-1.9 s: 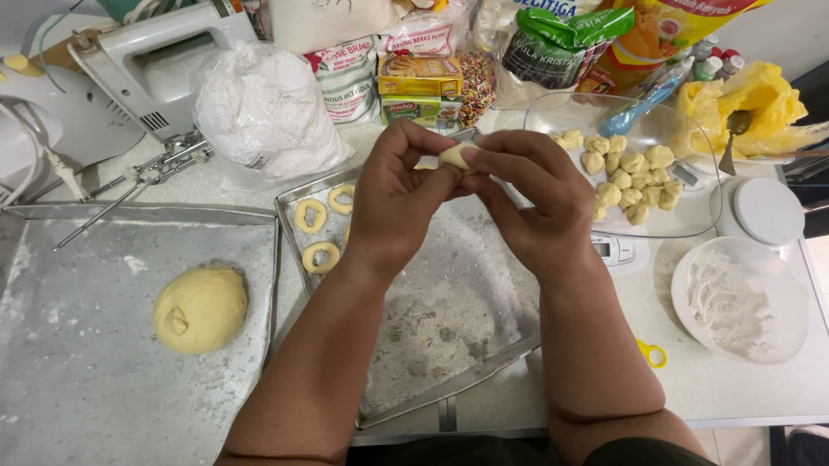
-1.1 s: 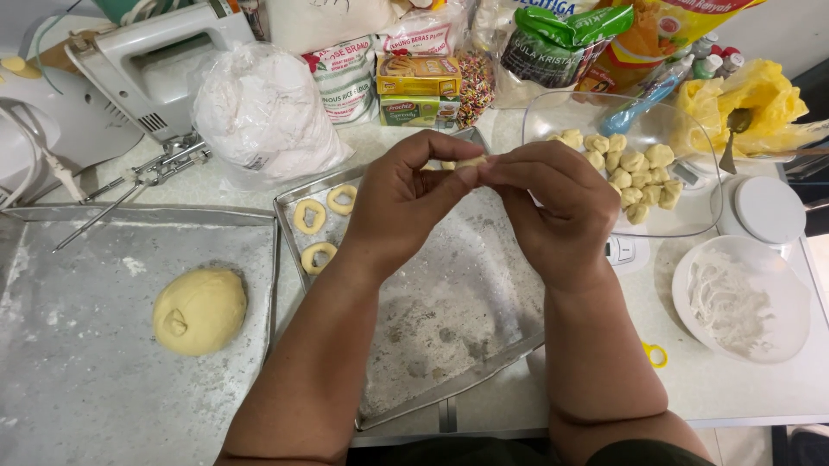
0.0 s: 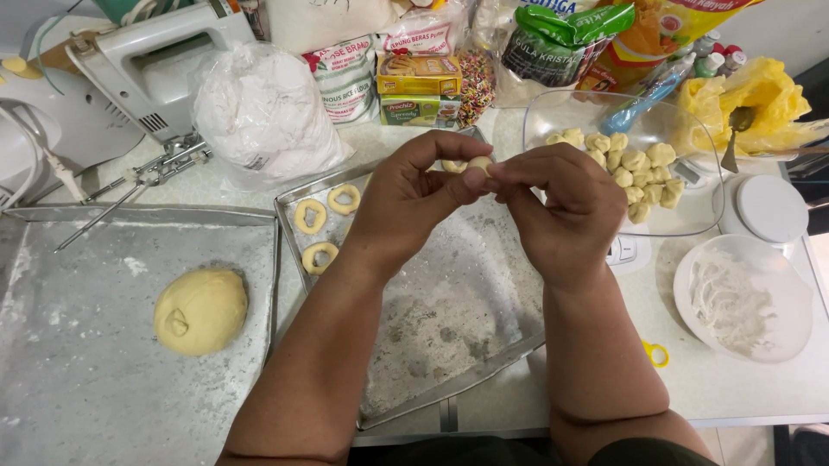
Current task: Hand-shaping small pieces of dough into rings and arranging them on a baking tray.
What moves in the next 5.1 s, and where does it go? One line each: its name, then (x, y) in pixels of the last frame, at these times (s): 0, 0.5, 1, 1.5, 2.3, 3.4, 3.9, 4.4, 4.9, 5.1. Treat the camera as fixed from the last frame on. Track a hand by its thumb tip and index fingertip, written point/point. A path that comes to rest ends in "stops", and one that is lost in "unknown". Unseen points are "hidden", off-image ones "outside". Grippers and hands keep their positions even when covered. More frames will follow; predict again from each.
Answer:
left hand: (489, 174)/(487, 153) (471, 164)/(489, 159) (469, 157)/(484, 162) (459, 152)/(473, 155) (469, 157)/(483, 168) (469, 161)/(470, 131) (492, 186)/(491, 156) (494, 180)/(487, 167) (477, 163)/(477, 160) (488, 171)/(492, 158)
right hand: (495, 167)/(497, 170) (481, 175)/(492, 172) (479, 184)/(483, 157) (501, 173)/(504, 139) (493, 169)/(494, 173) (501, 170)/(506, 119) (485, 166)/(491, 146) (502, 154)/(491, 148) (487, 178)/(489, 149) (496, 157)/(498, 151)

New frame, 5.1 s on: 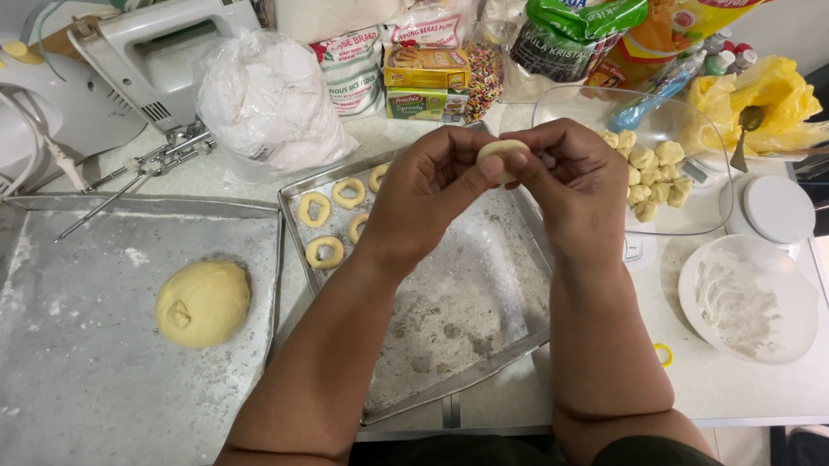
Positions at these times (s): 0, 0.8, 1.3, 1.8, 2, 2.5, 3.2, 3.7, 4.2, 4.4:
small pale yellow dough piece: (503, 155) (499, 152) (493, 155) (489, 155) (504, 161) (498, 167) (495, 165) (492, 167) (498, 168) (496, 172)
left hand: (500, 166)/(503, 153) (497, 165)/(498, 150) (492, 160)/(484, 157) (484, 152)/(489, 157) (497, 171)/(493, 163) (501, 169)/(505, 170) (492, 162)/(494, 173) (486, 159)/(493, 174) (494, 169)/(491, 176) (499, 173)/(492, 187)
right hand: (507, 153)/(508, 146) (494, 165)/(500, 125) (490, 162)/(511, 162) (493, 172)/(500, 169) (494, 172)/(512, 164) (508, 175)/(525, 127) (495, 172)/(505, 171) (493, 181)/(504, 182) (495, 181)/(510, 162) (500, 189)/(514, 176)

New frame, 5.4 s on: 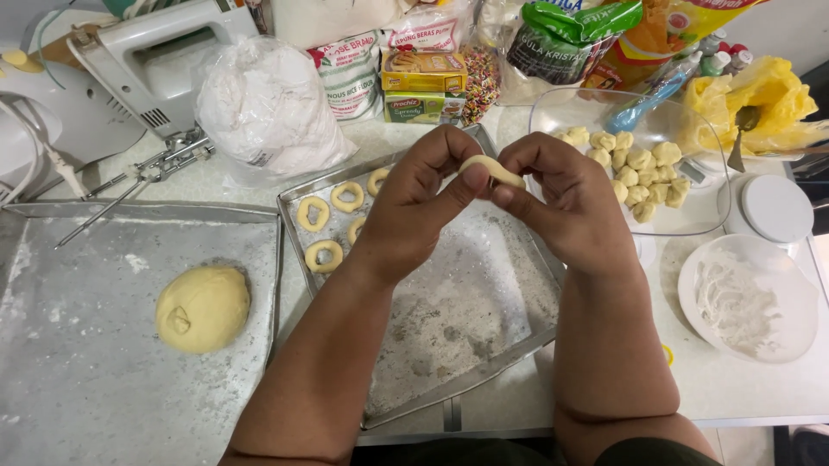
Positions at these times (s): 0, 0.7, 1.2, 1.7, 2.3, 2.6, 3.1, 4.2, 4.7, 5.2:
left hand: (485, 167)/(472, 178) (509, 183)/(488, 186) (504, 184)/(489, 193) (500, 175)/(490, 181) (496, 170)/(484, 179) (511, 192)/(498, 178) (496, 171)/(481, 183) (453, 141)/(471, 140) (464, 156)/(474, 137) (462, 149)/(463, 120)
right hand: (494, 189)/(509, 184) (494, 183)/(528, 129) (516, 179)/(538, 119) (511, 180)/(519, 136) (494, 188)/(509, 162) (530, 158)/(528, 151) (529, 161)/(520, 157) (479, 175)/(495, 163) (504, 165)/(482, 133) (476, 183)/(472, 142)

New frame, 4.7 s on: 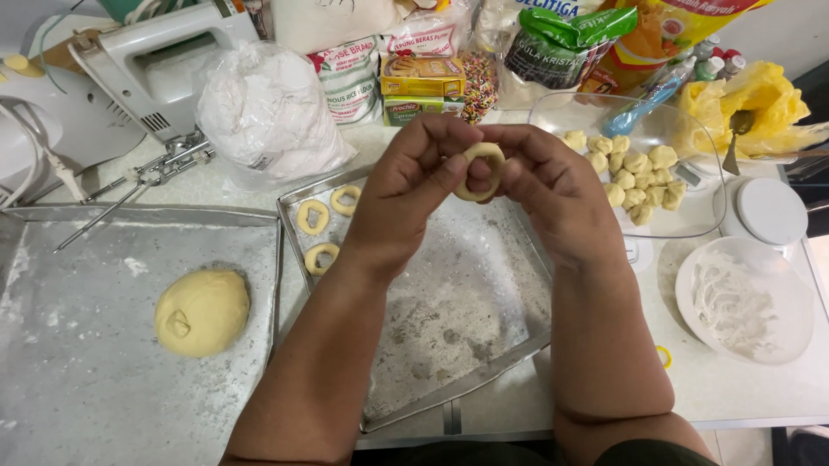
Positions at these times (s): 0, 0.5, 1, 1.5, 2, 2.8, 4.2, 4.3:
small pale yellow dough piece: (479, 171) (461, 174) (457, 182) (432, 206) (441, 208) stops
small pale yellow dough piece: hidden hidden (542, 148) (542, 148) (542, 148) (542, 148) (559, 148) (556, 148)
left hand: (462, 158)/(472, 138) (460, 151)/(462, 122) (352, 115)/(331, 88) (331, 115)/(313, 93) (331, 117)/(316, 93) (324, 116)/(305, 91) stops
right hand: (502, 166)/(480, 135) (474, 184)/(470, 144) (460, 169)/(453, 163) (427, 195)/(426, 193) (453, 196)/(448, 195) (439, 160)/(436, 166) (575, 148)/(573, 146) (567, 151)/(570, 148)

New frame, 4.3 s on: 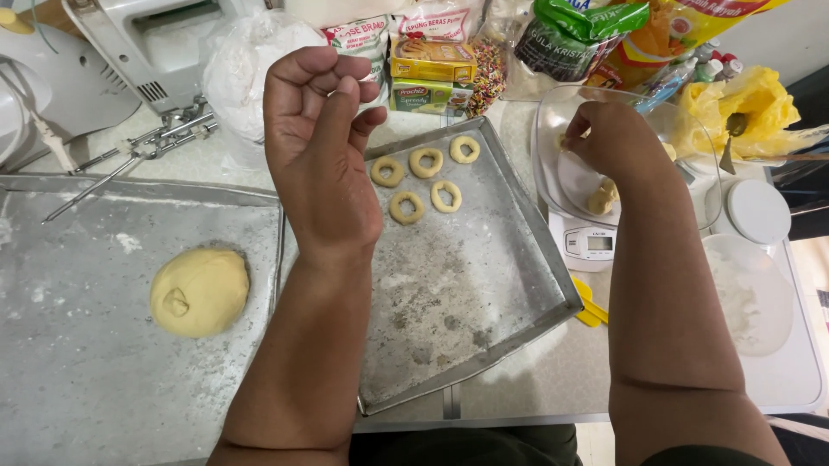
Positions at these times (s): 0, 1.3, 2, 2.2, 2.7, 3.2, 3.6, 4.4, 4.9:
small pale yellow dough piece: (566, 140) (553, 139) (541, 131) (518, 120) (510, 130) (519, 127) (525, 126) (517, 132) (539, 129)
left hand: (348, 88)/(330, 67) (504, 159)/(504, 126) (495, 155)/(471, 145) (472, 135)/(469, 122) (476, 144)/(461, 131) (498, 152)/(473, 143) (493, 146)/(497, 124) (493, 148)/(489, 135) (507, 155)/(492, 147)
right hand: (571, 145)/(574, 143) (513, 138)/(514, 130) (515, 143)/(522, 123) (479, 163)/(488, 129) (496, 169)/(514, 120) (511, 147)/(509, 127) (509, 143)/(504, 149) (505, 152)/(506, 148) (532, 137)/(523, 142)

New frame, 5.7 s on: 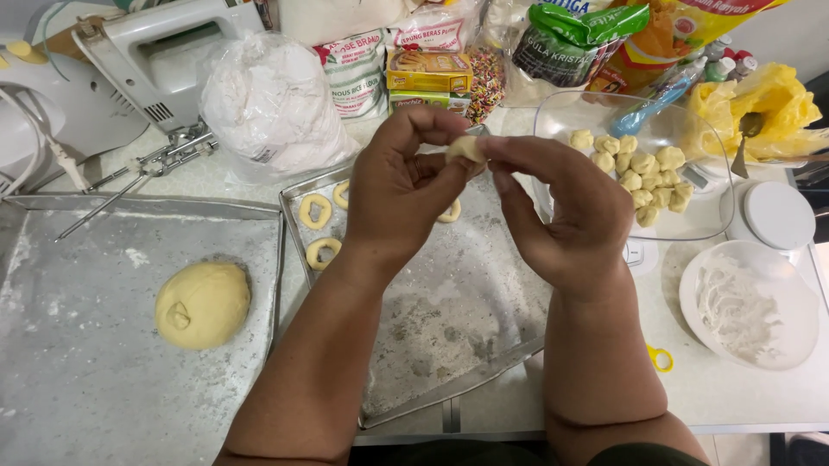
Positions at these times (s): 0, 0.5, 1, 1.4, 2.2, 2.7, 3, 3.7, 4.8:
small pale yellow dough piece: (466, 151) (485, 151) (482, 152) (461, 149) (486, 152) (476, 148) (477, 153) (467, 149) (491, 143)
left hand: (472, 156)/(463, 133) (485, 165)/(481, 138) (475, 162)/(470, 152) (471, 161)/(460, 138) (482, 164)/(484, 123) (472, 158)/(466, 140) (487, 165)/(465, 141) (474, 157)/(477, 133) (489, 161)/(485, 125)
right hand: (495, 171)/(498, 146) (497, 155)/(515, 131) (495, 155)/(496, 160) (480, 169)/(477, 150) (494, 157)/(514, 122) (486, 161)/(481, 156) (505, 151)/(502, 146) (488, 168)/(481, 155) (496, 154)/(507, 131)

